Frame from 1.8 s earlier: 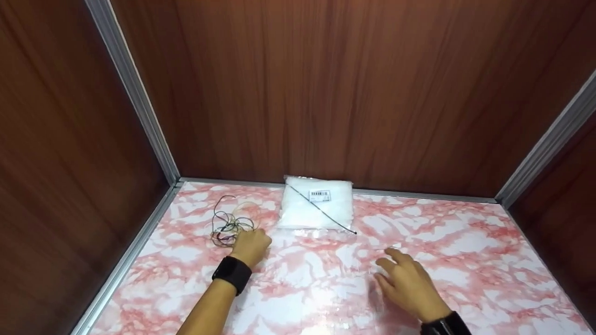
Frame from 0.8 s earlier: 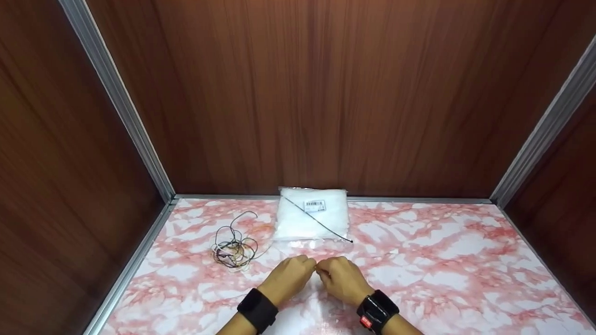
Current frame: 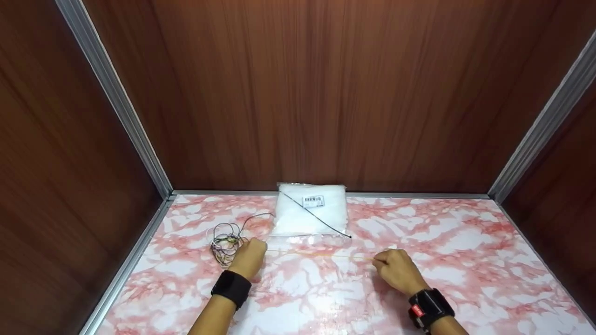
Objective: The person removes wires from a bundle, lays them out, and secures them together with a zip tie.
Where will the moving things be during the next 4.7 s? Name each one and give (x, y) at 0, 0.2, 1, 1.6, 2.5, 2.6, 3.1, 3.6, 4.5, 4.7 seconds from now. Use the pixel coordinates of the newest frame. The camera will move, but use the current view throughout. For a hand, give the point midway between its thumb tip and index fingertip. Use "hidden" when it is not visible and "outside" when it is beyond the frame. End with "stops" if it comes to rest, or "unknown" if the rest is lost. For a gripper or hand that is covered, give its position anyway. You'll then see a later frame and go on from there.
tangled bundle of colored wires: hidden hidden (223, 240) (209, 237) (212, 241) (212, 241) (212, 241) (208, 242) (232, 240) (237, 242)
thin orange wire: (312, 252) (317, 254) (330, 260) (337, 259) (339, 281) (341, 282) (342, 294) (339, 300) stops
thin black wire: (248, 221) (248, 221) (248, 221) (248, 221) (248, 221) (248, 221) (248, 221) (263, 246) (305, 239) (317, 238)
right hand: (383, 263) (398, 264) (433, 273) (458, 274) unknown

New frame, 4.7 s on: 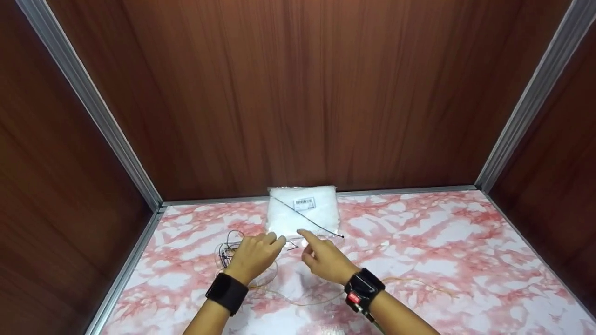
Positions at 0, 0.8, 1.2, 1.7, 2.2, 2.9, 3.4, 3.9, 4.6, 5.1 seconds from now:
tangled bundle of colored wires: (228, 250) (241, 236) (240, 231) (233, 243) (233, 242) (226, 248) (233, 241) (221, 247) stops
thin black wire: (290, 243) (296, 243) (296, 237) (306, 236) (316, 238) (323, 246) (338, 238) (339, 238) (338, 264) (331, 286)
left hand: (281, 239) (268, 244) (249, 238) (228, 239) (224, 236) (223, 239) (241, 244) (311, 256) (269, 261) (246, 285)
right hand: (305, 241) (328, 239) (347, 233) (385, 232) (409, 238) (426, 245) (435, 248) (436, 251) (431, 260) (435, 275)

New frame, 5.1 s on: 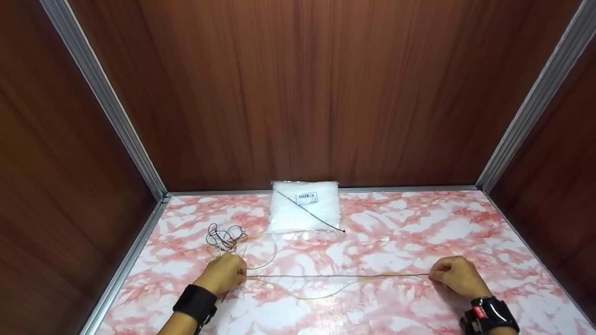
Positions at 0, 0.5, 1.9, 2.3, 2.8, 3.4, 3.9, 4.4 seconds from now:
tangled bundle of colored wires: (225, 237) (225, 237) (215, 234) (227, 237) (238, 242) (265, 246) (264, 244) (246, 244)
thin black wire: (333, 275) (334, 273) (328, 256) stops
thin yellow wire: (268, 262) (268, 262) (267, 256) (285, 219) (298, 229) (311, 228) (324, 228) (333, 232)
thin gray-green wire: hidden hidden hidden (286, 224) (297, 231) (307, 230) (319, 231) (329, 235)
left hand: (248, 275) (249, 281) (254, 230) (267, 223) (284, 232) (266, 233) (256, 233) (236, 234)
right hand: (433, 271) (432, 277) (391, 247) (326, 231) (312, 232) (358, 226) (387, 225) (416, 234)

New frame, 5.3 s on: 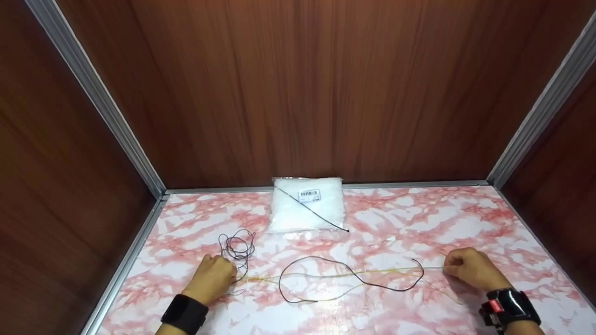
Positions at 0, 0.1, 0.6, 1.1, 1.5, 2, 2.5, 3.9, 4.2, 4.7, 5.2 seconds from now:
tangled bundle of colored wires: (237, 248) (237, 248) (237, 248) (244, 248) (247, 244) (238, 238) (235, 231) (269, 242) (270, 245) (263, 250) (254, 255)
thin yellow wire: (340, 274) (340, 275) (339, 277) (349, 292) stops
thin gray-green wire: (331, 275) (331, 277) (330, 282) (353, 285) (351, 279) stops
thin dark purple wire: (239, 244) (239, 244) (239, 244) (247, 244) (251, 239) (245, 233) (246, 230) (287, 221) (295, 219) (299, 218) (313, 220)
left hand: (238, 276) (238, 275) (243, 276) (244, 242) (254, 240) (251, 248) (253, 233) (265, 220) (264, 221) (258, 220) (241, 225)
right hand: (449, 268) (449, 270) (445, 271) (445, 269) (434, 251) (415, 244) (382, 245) (312, 218) (326, 217) (342, 214) (384, 213)

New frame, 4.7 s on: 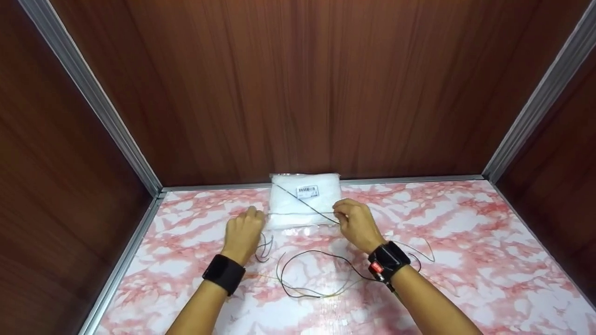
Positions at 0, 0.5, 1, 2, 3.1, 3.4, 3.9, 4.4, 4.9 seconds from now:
tangled bundle of colored wires: (263, 247) (253, 252) (255, 248) (250, 243) (250, 243) (250, 243) (256, 252) (258, 254) (261, 255)
thin dark purple wire: (298, 214) (311, 216) (335, 217) (370, 256) (359, 268) stops
thin white wire: hidden hidden hidden (219, 241) (219, 241) hidden hidden hidden (281, 217)
left hand: (256, 216) (240, 221) (244, 222) (269, 261) (268, 267) (260, 241) (248, 231) (250, 224) (271, 207)
right hand: (340, 210) (382, 208) (415, 211) (463, 252) (447, 258) (440, 250) (408, 233) (373, 234) (318, 217)

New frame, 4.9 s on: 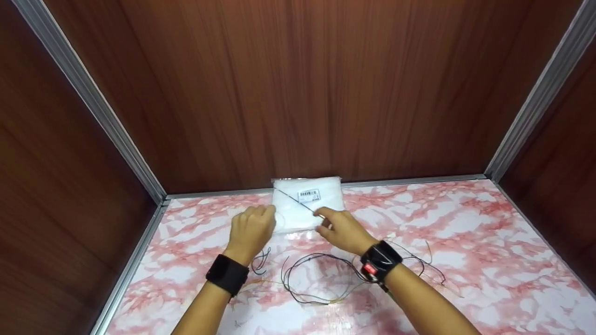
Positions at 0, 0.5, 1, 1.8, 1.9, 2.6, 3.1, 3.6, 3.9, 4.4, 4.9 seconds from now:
tangled bundle of colored wires: (260, 259) (235, 256) (261, 262) (256, 263) (257, 258) (269, 262) (253, 259) (253, 259) (253, 259) (253, 259) (246, 256)
thin white wire: (282, 221) (300, 227) (293, 230) (304, 227) (311, 228) (356, 226) (356, 244) (360, 262) (354, 267) (361, 271) (360, 272)
left hand: (272, 212) (292, 214) (284, 210) (279, 217) (276, 218) (271, 230) (265, 251) (271, 260) (270, 265) (267, 261) (251, 240)
right hand: (319, 220) (306, 218) (306, 217) (331, 219) (343, 218) (415, 223) (448, 239) (455, 252) (450, 257) (447, 252) (419, 228)

